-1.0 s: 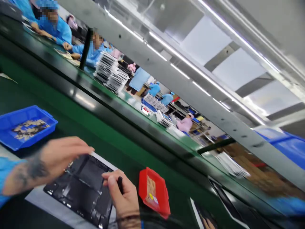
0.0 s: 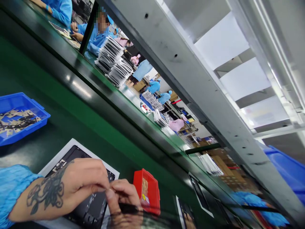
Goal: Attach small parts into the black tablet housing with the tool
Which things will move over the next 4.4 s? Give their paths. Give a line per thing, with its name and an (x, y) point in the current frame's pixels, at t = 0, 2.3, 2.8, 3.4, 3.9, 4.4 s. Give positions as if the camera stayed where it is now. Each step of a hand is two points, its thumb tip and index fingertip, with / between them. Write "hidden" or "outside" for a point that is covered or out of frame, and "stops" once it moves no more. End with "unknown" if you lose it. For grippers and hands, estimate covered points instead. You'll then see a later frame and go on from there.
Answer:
black tweezers: (128, 208) hidden hidden (129, 196) (140, 209) (136, 211)
small gold flex cable: (110, 188) hidden hidden (117, 198) (113, 197) (111, 187)

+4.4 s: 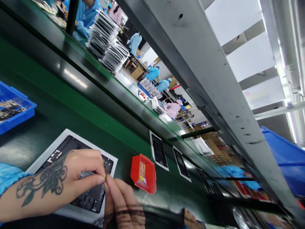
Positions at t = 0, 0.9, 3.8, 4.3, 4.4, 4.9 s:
black tweezers: (132, 193) (127, 196) (137, 180) (123, 151) (118, 148) (110, 151)
small gold flex cable: (106, 173) (110, 181) hidden hidden hidden hidden
left hand: (102, 171)/(102, 186) (101, 181)/(102, 188) unknown

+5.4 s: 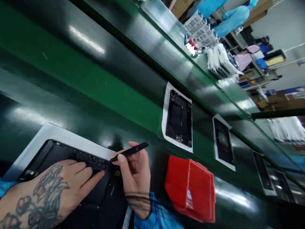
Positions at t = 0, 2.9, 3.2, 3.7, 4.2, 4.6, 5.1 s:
black tweezers: (129, 152) (129, 159) (129, 159) (142, 172) (140, 170) (143, 178) (140, 176)
left hand: (83, 183)/(104, 172) (88, 175)/(105, 162) (90, 176)/(105, 162) (91, 177)/(106, 161) (92, 178)/(107, 162) (90, 177)/(106, 162) (91, 179)/(109, 163)
right hand: (120, 154)/(126, 144) (117, 160)/(124, 150) (116, 162)/(122, 155) (131, 170)/(140, 167) (129, 167)/(138, 165) (130, 172)/(141, 170) (127, 172)/(136, 170)

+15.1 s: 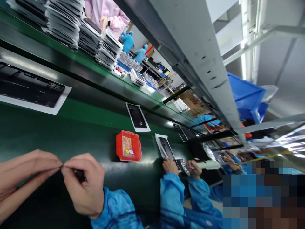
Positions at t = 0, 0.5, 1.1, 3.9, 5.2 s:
small gold flex cable: (62, 167) (65, 164) (69, 161) (68, 160) (67, 172)
right hand: (61, 169)/(58, 164) (74, 162)/(64, 167) (76, 162)/(67, 163) unknown

